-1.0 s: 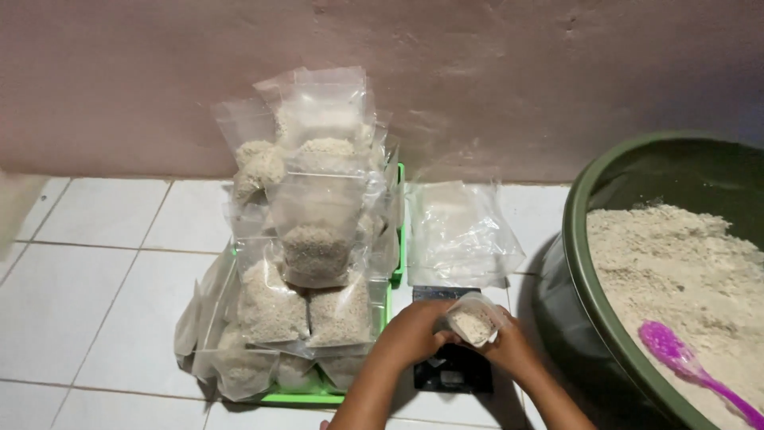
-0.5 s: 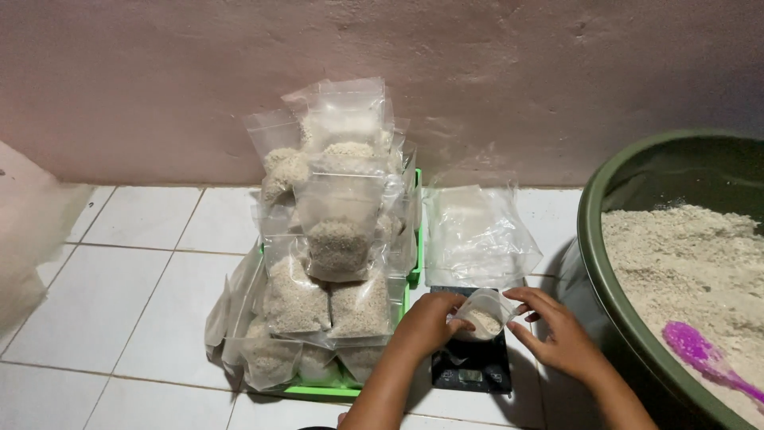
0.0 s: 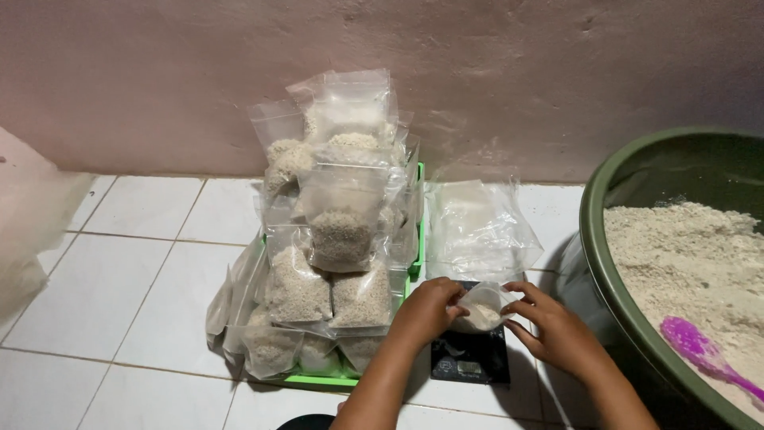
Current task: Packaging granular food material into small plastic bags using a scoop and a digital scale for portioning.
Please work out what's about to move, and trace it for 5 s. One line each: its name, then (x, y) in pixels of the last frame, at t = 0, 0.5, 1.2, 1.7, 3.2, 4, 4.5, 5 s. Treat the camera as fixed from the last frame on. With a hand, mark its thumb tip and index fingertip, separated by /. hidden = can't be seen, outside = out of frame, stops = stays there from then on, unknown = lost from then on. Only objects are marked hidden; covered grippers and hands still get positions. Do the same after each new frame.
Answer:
small clear plastic bag of grains: (481, 309) (485, 315) (489, 320) (494, 317) (492, 322) (402, 325) (180, 289) (194, 256)
left hand: (463, 315)/(462, 299) (457, 313)/(459, 312) (475, 316)/(470, 312) (475, 309)/(475, 310) (482, 320)/(485, 307) (387, 340)/(374, 313) (168, 311)/(168, 284) (186, 273)/(187, 256)
right hand: (512, 328)/(506, 319) (521, 321)/(515, 310) (517, 329)/(511, 325) (524, 326)/(518, 304) (520, 319)/(509, 312) (446, 271)/(435, 271) (211, 252)/(207, 244) (202, 228)/(220, 233)

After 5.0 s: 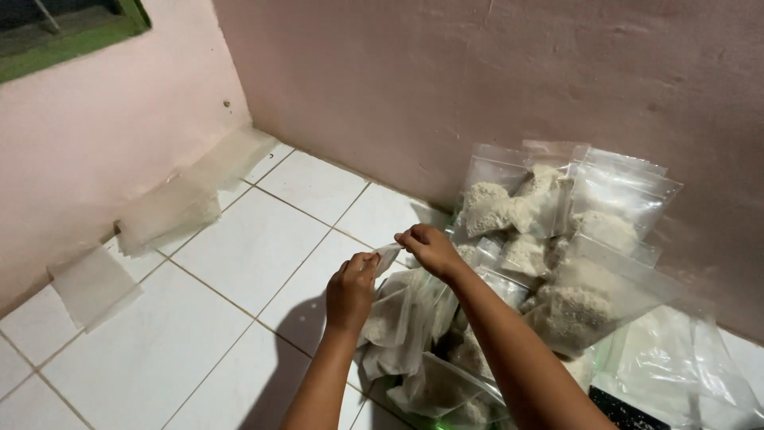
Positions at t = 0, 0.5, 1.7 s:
small clear plastic bag of grains: (384, 260) (401, 293) (399, 280)
left hand: (368, 272)/(377, 258) (386, 306)/(396, 289) outside
right hand: (398, 238)/(402, 247) (420, 272)/(413, 268) outside

